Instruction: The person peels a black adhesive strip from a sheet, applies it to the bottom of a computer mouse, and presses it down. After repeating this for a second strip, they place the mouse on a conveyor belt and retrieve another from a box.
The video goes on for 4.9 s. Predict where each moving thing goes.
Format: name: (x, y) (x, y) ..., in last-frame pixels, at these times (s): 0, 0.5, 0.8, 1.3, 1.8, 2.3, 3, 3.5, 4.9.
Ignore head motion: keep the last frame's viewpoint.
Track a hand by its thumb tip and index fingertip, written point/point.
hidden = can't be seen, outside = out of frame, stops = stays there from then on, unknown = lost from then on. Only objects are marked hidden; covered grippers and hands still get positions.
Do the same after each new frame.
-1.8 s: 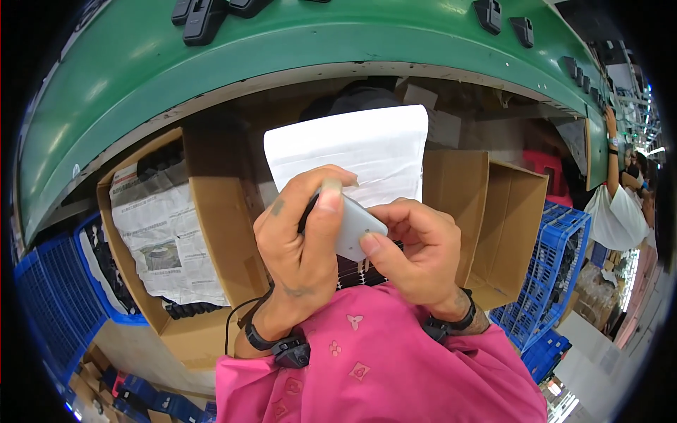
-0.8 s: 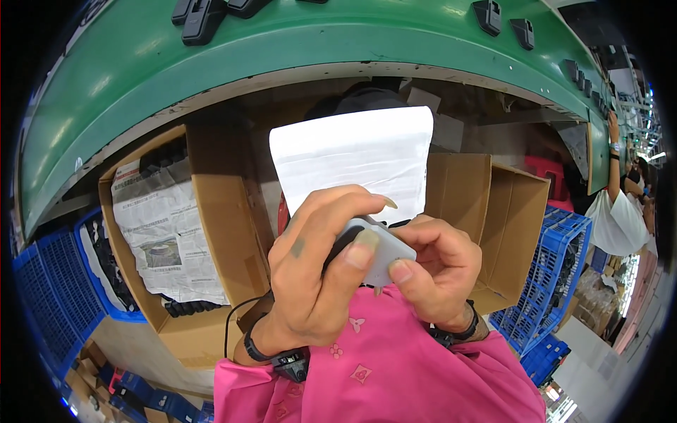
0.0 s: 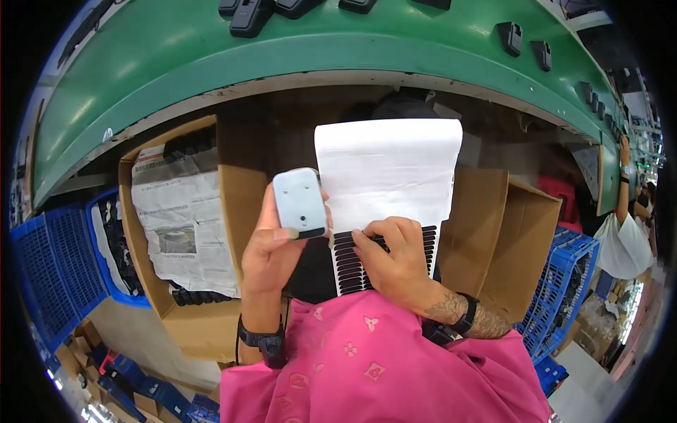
black mouse-like device with grey base: (299, 203) (320, 236) (362, 253) (355, 225) (401, 234) (403, 230) (404, 230) (404, 230) (394, 225)
black adhesive strip: hidden (384, 236) (389, 228) (454, 189) (411, 230) (410, 225) (411, 227) hidden (397, 219)
left hand: (284, 228)/(305, 174) (324, 261)/(336, 193) (366, 279)/(385, 220) (374, 240)/(367, 191) (414, 255)/(400, 192) (418, 248)/(403, 192) (418, 249)/(403, 192) (417, 248)/(401, 190) (405, 245)/(396, 191)
right hand: (366, 249)/(360, 233) (404, 246)/(407, 242) (404, 232)/(408, 219) (465, 198)/(460, 200) (437, 228)/(439, 223) stops

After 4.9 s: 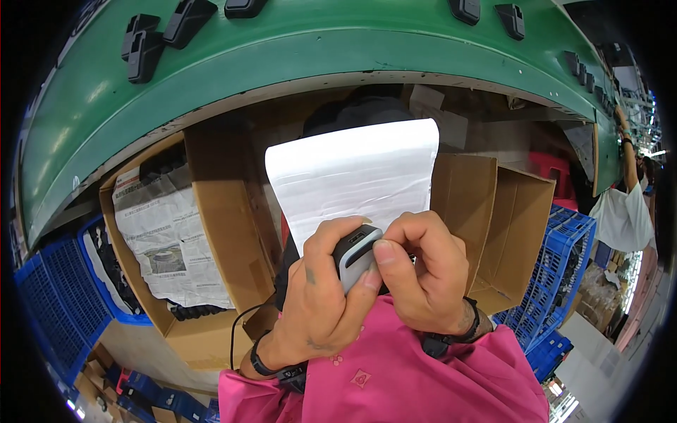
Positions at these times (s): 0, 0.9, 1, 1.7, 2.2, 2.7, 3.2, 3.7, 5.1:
black mouse-like device with grey base: (358, 257) (334, 241) (307, 242) (140, 198) hidden hidden hidden hidden hidden
black mouse-like device with grey base: (136, 33) (136, 33) (136, 33) (136, 33) (136, 33) (136, 33) outside outside (359, 234)
black mouse-like device with grey base: (188, 21) (188, 21) (188, 21) (188, 21) (188, 21) (188, 21) outside outside outside
black mouse-like device with grey base: (244, 6) (244, 6) (244, 6) (244, 6) (244, 6) (244, 6) (244, 6) outside outside
black mouse-like device with grey base: (511, 20) (511, 20) (511, 20) (511, 20) (511, 20) (511, 20) (511, 20) (503, 16) (483, 4)
black adhesive strip: (360, 252) (331, 220) (306, 224) hidden hidden hidden hidden hidden hidden
left hand: (372, 275)/(356, 220) (341, 251)/(337, 198) (318, 236)/(322, 200) (144, 193)/(136, 201) (147, 192)/(146, 186) (166, 88)/(146, 12) outside (340, 12)/outside (364, 254)/(357, 191)
right hand: (382, 244)/(392, 243) (386, 217)/(395, 230) (387, 209)/(396, 224) (525, 90)/(510, 88) (532, 94)/(518, 92) (502, 90)/(486, 101) (471, 92)/(504, 64) (428, 10)/outside (425, 256)/(431, 257)

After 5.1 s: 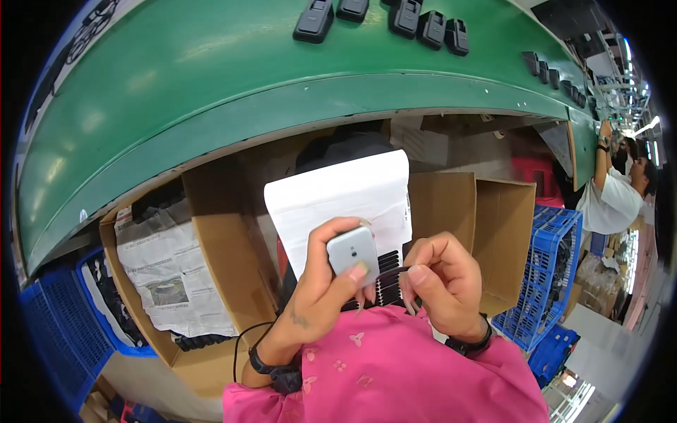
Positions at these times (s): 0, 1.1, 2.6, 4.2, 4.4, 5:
black mouse-like device with grey base: (353, 256) (365, 277) (337, 268) (319, 277) (348, 298) (361, 297)
black adhesive strip: (395, 272) (373, 276) (328, 252) hidden hidden hidden
black adhesive strip: hidden hidden hidden (379, 281) (379, 301) (370, 294)
left hand: (359, 272)/(348, 219) (382, 298)/(378, 246) (342, 274)/(329, 230) (341, 294)/(311, 229) (364, 315)/(345, 255) (375, 318)/(363, 258)
right hand: (412, 269)/(417, 270) (399, 271)/(407, 266) (369, 287)/(363, 269) (390, 290)/(396, 282) (403, 297)/(408, 288) (397, 292)/(395, 282)

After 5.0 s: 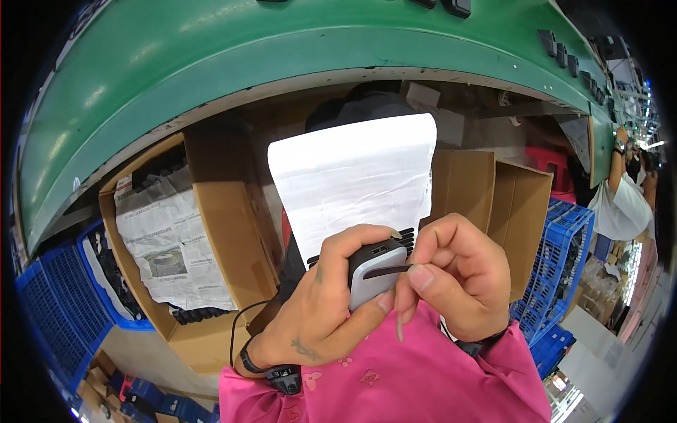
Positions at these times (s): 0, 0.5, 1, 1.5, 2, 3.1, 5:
black mouse-like device with grey base: (377, 273) (377, 273) (374, 273) (371, 273) (371, 265) (130, 203) hidden
black adhesive strip: (386, 271) (383, 270) (380, 269) (375, 270) (374, 259) hidden hidden
left hand: (388, 298)/(380, 228) (387, 296)/(378, 229) (386, 297)/(378, 232) (384, 295)/(375, 232) (385, 283)/(376, 224) (135, 197)/(128, 202) (172, 182)/(170, 180)
right hand: (418, 269)/(415, 258) (416, 269)/(413, 258) (410, 268)/(412, 258) (403, 266)/(406, 257) (399, 250)/(413, 248) (518, 88)/(499, 86) (527, 90)/(511, 87)

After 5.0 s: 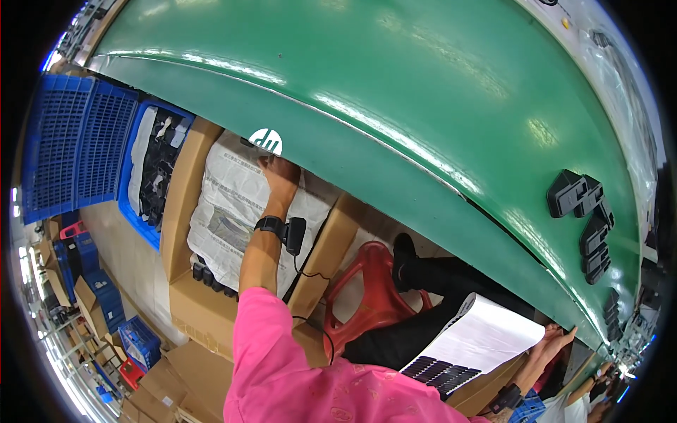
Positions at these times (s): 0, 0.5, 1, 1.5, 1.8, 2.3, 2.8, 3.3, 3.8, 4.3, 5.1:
black mouse-like device with grey base: (566, 194) (566, 194) (566, 194) (566, 194) (566, 194) (525, 340) (475, 364) (474, 397) stops
black adhesive strip: hidden hidden hidden hidden hidden hidden (459, 374) (489, 402) stops
left hand: (288, 160)/(287, 156) (338, 201)/(334, 180) (308, 171)/(294, 154) (299, 182)/(295, 172) (532, 256)/(564, 207) (543, 348)/(551, 290) (481, 377)/(494, 343) (477, 409)/(493, 383) stops
right hand: (576, 322)/(570, 312) (576, 321)/(570, 312) (576, 322)/(569, 311) (573, 324)/(562, 316) (563, 322)/(550, 318) (457, 374)/(476, 368) (462, 380)/(466, 382) (498, 408)/(497, 405) (496, 406)/(497, 402) stops

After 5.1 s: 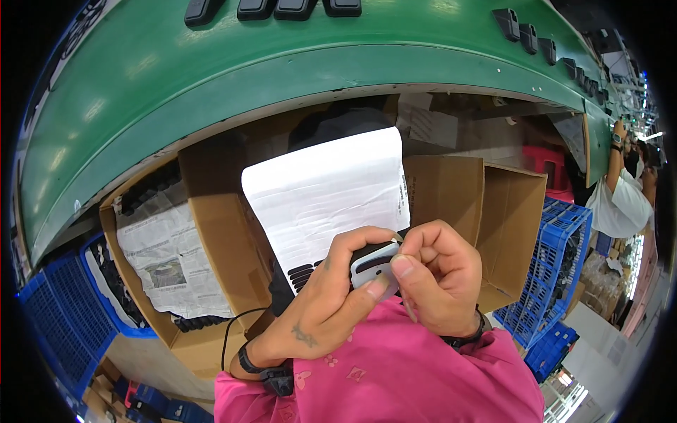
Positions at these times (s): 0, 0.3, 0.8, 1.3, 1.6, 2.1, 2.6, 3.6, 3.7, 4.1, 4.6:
black mouse-like device with grey base: (374, 269) (373, 265) (356, 261) (335, 268) (255, 240) (275, 257) (332, 300) (274, 274) (279, 272) (354, 280) (359, 279)
black adhesive strip: (373, 262) (371, 261) (348, 244) (302, 279) (281, 281) (249, 283) hidden hidden hidden hidden hidden
black adhesive strip: hidden hidden hidden hidden hidden hidden (362, 245) (414, 190) (416, 192) (366, 280) (359, 281)
left hand: (381, 282)/(382, 236) (381, 282)/(379, 234) (360, 268)/(355, 221) (341, 284)/(345, 229) (262, 250)/(264, 204) (276, 264)/(283, 225) (345, 318)/(342, 248) (291, 284)/(283, 235) (295, 282)/(280, 226) (369, 305)/(346, 239) (377, 301)/(354, 236)
right hand: (400, 261)/(402, 255) (398, 256)/(404, 252) (400, 236)/(407, 242) (365, 292)/(364, 264) (349, 267)/(346, 252) (357, 279)/(361, 276) (388, 258)/(392, 247) (424, 208)/(427, 207) (434, 214)/(438, 211) (401, 277)/(407, 274) (387, 275)/(397, 273)

